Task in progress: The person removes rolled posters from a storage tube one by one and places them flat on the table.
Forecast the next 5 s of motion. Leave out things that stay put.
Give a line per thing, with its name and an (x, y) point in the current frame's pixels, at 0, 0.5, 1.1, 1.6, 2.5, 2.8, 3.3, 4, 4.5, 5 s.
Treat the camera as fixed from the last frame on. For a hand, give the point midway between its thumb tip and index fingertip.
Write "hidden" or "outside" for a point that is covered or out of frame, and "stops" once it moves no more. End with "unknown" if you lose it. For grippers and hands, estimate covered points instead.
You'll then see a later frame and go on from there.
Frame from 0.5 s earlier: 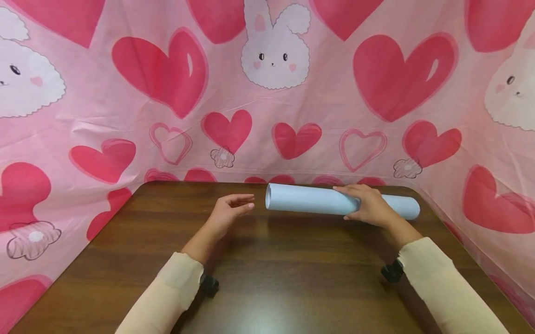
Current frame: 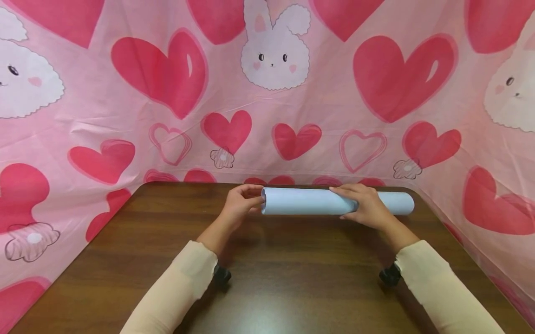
light blue poster tube: (339, 202) (339, 203) (345, 203) (350, 204) (348, 206) (353, 207) (357, 210) (363, 211) (362, 207) (359, 209)
Max Verstappen racing poster: hidden hidden (266, 198) (264, 200) (261, 202) (257, 203) (248, 204) (249, 208) (257, 208) (259, 211)
left hand: (263, 193) (266, 196) (265, 195) (255, 195) (258, 198) (246, 198) (227, 196) (218, 190) (253, 208) (261, 213)
right hand: (338, 205) (337, 207) (343, 207) (347, 208) (345, 210) (350, 211) (353, 214) (358, 213) (354, 210) (350, 212)

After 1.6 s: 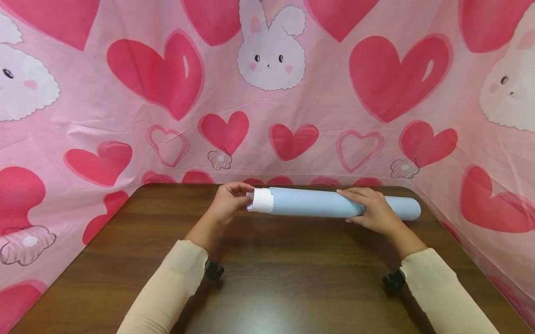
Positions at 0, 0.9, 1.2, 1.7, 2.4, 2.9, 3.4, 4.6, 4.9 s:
light blue poster tube: (347, 204) (345, 206) (350, 207) (354, 210) (361, 211) (360, 207) (356, 209) (367, 209) (362, 207)
Max Verstappen racing poster: (261, 200) (258, 203) (255, 204) (245, 205) (247, 209) (254, 209) (256, 212) (247, 209) (248, 209)
left hand: (252, 195) (255, 198) (243, 198) (224, 197) (215, 191) (250, 208) (259, 213) (234, 211) (254, 209)
right hand: (345, 208) (342, 210) (347, 210) (351, 213) (356, 213) (352, 210) (348, 212) (357, 212) (353, 211)

